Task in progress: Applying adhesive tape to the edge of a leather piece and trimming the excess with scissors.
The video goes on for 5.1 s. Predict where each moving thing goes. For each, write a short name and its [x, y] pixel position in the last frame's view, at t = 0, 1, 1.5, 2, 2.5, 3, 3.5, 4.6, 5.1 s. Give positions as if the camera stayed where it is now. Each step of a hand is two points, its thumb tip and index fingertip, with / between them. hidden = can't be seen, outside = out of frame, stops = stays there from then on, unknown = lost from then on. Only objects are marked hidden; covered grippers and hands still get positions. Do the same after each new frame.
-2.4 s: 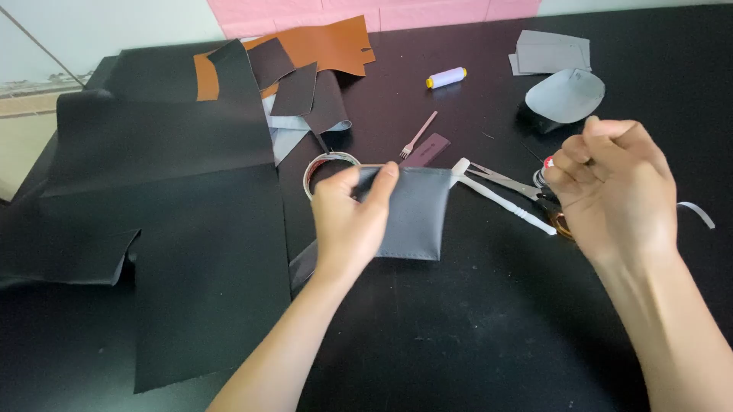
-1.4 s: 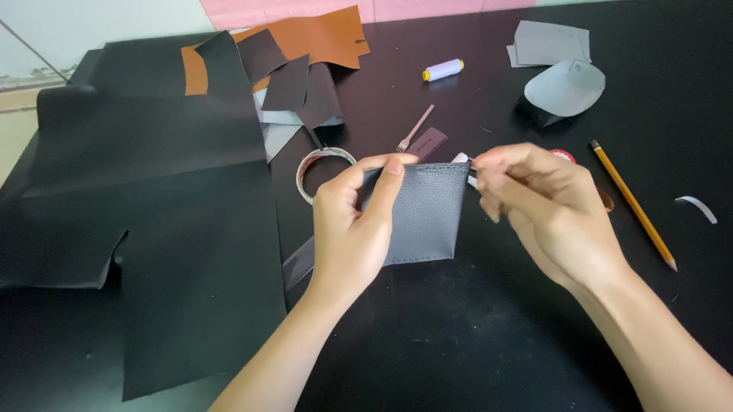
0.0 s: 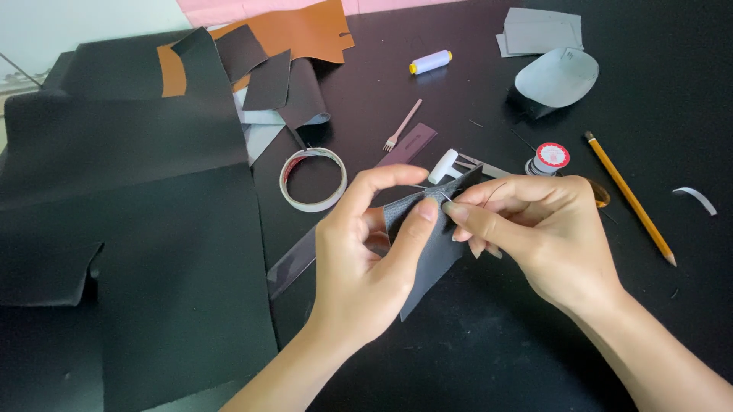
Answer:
small stitched black leather pouch: [433, 238] [435, 239] [447, 191] [450, 183] [433, 176] [431, 189] [433, 191] [429, 176] [453, 190]
sewing needle with thread: [447, 198] [446, 199] [443, 196] [440, 193] [436, 191] [442, 190] [450, 187] [433, 189] [431, 187]
left hand: [432, 206]/[426, 180] [432, 213]/[421, 195] [431, 208]/[430, 212] [431, 204]/[430, 209] [411, 189]/[409, 185] [414, 199]/[413, 190] [414, 197]/[417, 192] [407, 182]/[408, 187] [428, 204]/[436, 198]
right hand: [453, 212]/[451, 216] [452, 210]/[451, 228] [457, 212]/[448, 203] [454, 211]/[451, 203] [457, 200]/[443, 191] [482, 177]/[467, 176] [506, 162]/[493, 158] [445, 206]/[428, 215] [455, 201]/[441, 209]

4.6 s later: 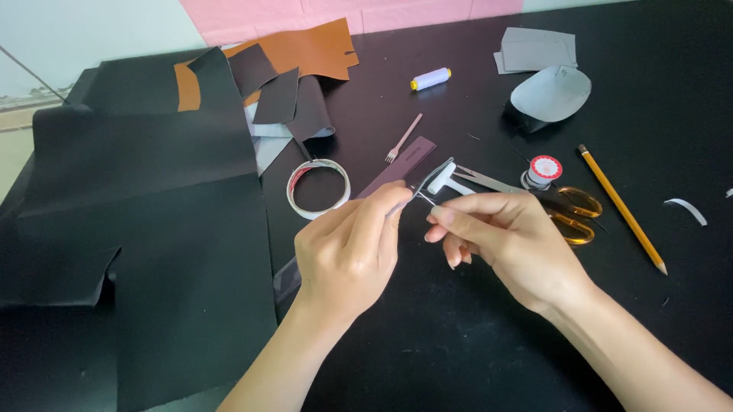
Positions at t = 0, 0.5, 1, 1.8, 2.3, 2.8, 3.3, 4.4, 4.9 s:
small stitched black leather pouch: [421, 188] [445, 201] [426, 201] [448, 250] [435, 253] [421, 247] [425, 255] [437, 265] [430, 261]
sewing needle with thread: [427, 200] [425, 198] [422, 196] [497, 159] [535, 141] hidden hidden hidden hidden
left hand: [402, 193]/[402, 198] [422, 214]/[428, 208] [400, 199]/[411, 199] [443, 241]/[447, 248] [419, 218]/[423, 208] [411, 208]/[413, 199] [424, 218]/[429, 210] [426, 227]/[432, 214] [433, 218]/[434, 212]
right hand: [438, 216]/[423, 225] [448, 212]/[435, 219] [492, 180]/[488, 156] [531, 147]/[527, 167] [531, 152]/[536, 161] [486, 171]/[471, 177] [459, 200]/[445, 232] [442, 201]/[422, 218] [438, 208]/[431, 232]

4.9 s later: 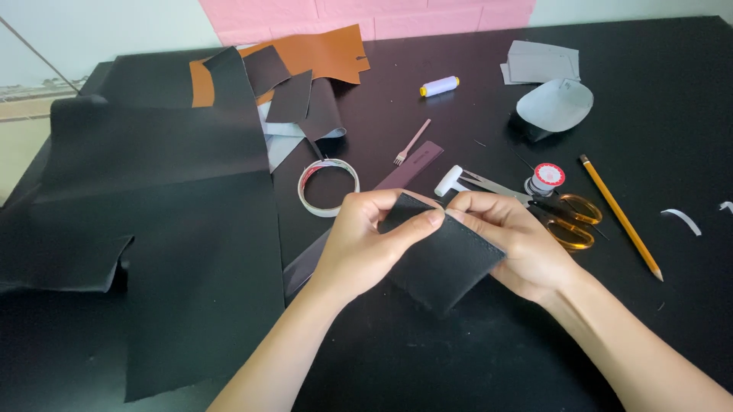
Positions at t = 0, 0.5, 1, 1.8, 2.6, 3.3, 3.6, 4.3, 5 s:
small stitched black leather pouch: [441, 256] [458, 247] [470, 228] [423, 229] [422, 235] [427, 231] [427, 238] [418, 219] [423, 212]
left hand: [448, 215]/[448, 210] [452, 212]/[422, 179] [457, 230]/[441, 198] [395, 182]/[392, 175] [378, 189]/[388, 191] [387, 185]/[394, 187] [438, 205]/[435, 188] [408, 186]/[410, 173] [417, 193]/[422, 177]
right hand: [450, 207]/[442, 230] [472, 198]/[460, 210] [488, 176]/[485, 196] [462, 202]/[451, 214] [464, 207]/[461, 227] [477, 203]/[469, 218] [474, 203]/[462, 218] [452, 248]/[437, 249] [437, 235]/[425, 233]

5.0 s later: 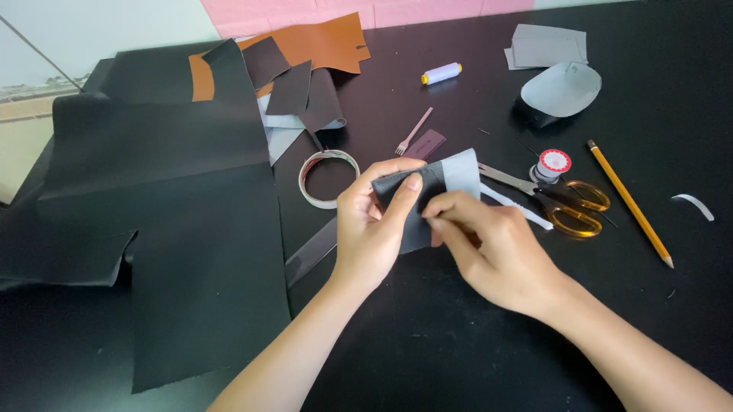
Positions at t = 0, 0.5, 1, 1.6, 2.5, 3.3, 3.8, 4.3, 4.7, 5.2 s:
small stitched black leather pouch: [424, 200] [420, 196] [416, 203] [425, 219] [440, 228] [446, 226] [428, 206] [428, 197] [429, 211] [433, 218]
sewing needle with thread: [421, 215] [426, 206] [431, 198] [439, 201] [449, 195] hidden hidden [443, 195] stops
left hand: [417, 180]/[422, 164] [396, 168]/[407, 162] [397, 172]/[406, 169] [428, 187]/[421, 182] [439, 200]/[433, 185] [447, 221]/[448, 199] [434, 200]/[427, 188] [426, 194]/[417, 182] [422, 186]/[416, 180] [427, 191]/[422, 184]
right hand: [439, 223]/[427, 221] [437, 221]/[413, 219] [449, 208]/[430, 189] [447, 213]/[436, 216] [460, 202]/[469, 217] [466, 204]/[467, 220] [457, 203]/[448, 201] [456, 210]/[443, 221] [459, 210]/[446, 226] [461, 208]/[446, 229]

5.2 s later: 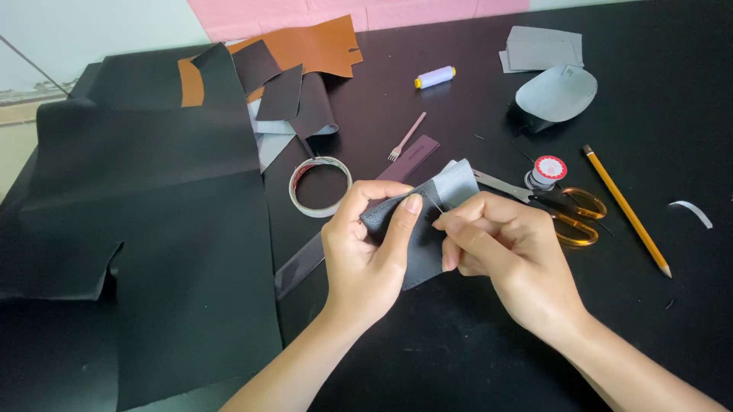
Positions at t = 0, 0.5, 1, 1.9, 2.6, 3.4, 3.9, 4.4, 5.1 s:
small stitched black leather pouch: [421, 231] [423, 233] [424, 232] [438, 204] [432, 238] [453, 261] [432, 252] [433, 257] [423, 257]
sewing needle with thread: [436, 206] [438, 205] [441, 205] hidden [429, 220] hidden hidden hidden hidden
left hand: [414, 203]/[410, 195] [415, 201]/[413, 195] [417, 208]/[415, 199] [435, 236]/[441, 230] [436, 251]/[438, 166] [445, 231]/[440, 238] [434, 215]/[428, 220] [432, 226]/[442, 210] [415, 222]/[419, 231]
right hand: [451, 219]/[436, 241] [455, 220]/[440, 241] [459, 220]/[440, 237] [462, 221]/[458, 233] [446, 229]/[427, 226] [451, 212]/[439, 221] [448, 206]/[430, 218] [442, 206]/[435, 202] [504, 212]/[509, 219]

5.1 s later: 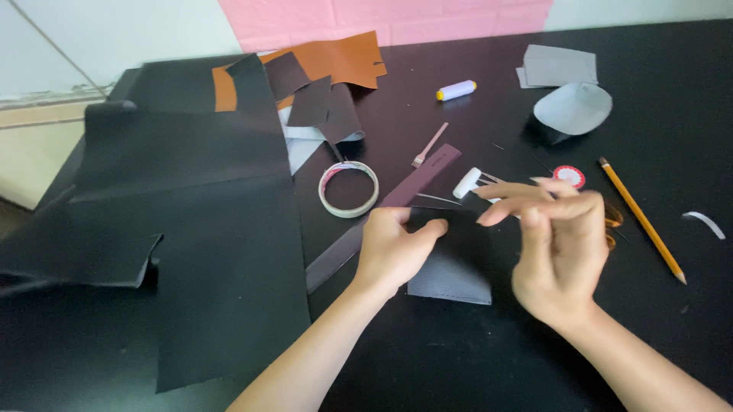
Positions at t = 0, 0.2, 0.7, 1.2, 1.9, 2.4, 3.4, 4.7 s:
small stitched black leather pouch: [451, 256] [447, 247] [409, 207] [444, 236] [452, 245] [458, 247] [470, 237] [463, 214]
sewing needle with thread: hidden hidden [455, 203] [461, 204] [470, 204] [471, 215] [480, 215] hidden
left hand: [444, 223]/[446, 232] [444, 215]/[450, 213] [400, 176]/[395, 184] [446, 206]/[416, 233] [444, 206]/[445, 216] [450, 211]/[451, 221] [461, 218]/[460, 211] [472, 230]/[468, 226]
right hand: [538, 210]/[542, 217] [516, 189]/[509, 198] [483, 200]/[474, 209] [488, 201]/[468, 194] [484, 216]/[490, 225] [482, 228]/[492, 241] [490, 231]/[499, 239] [474, 226]/[474, 220]

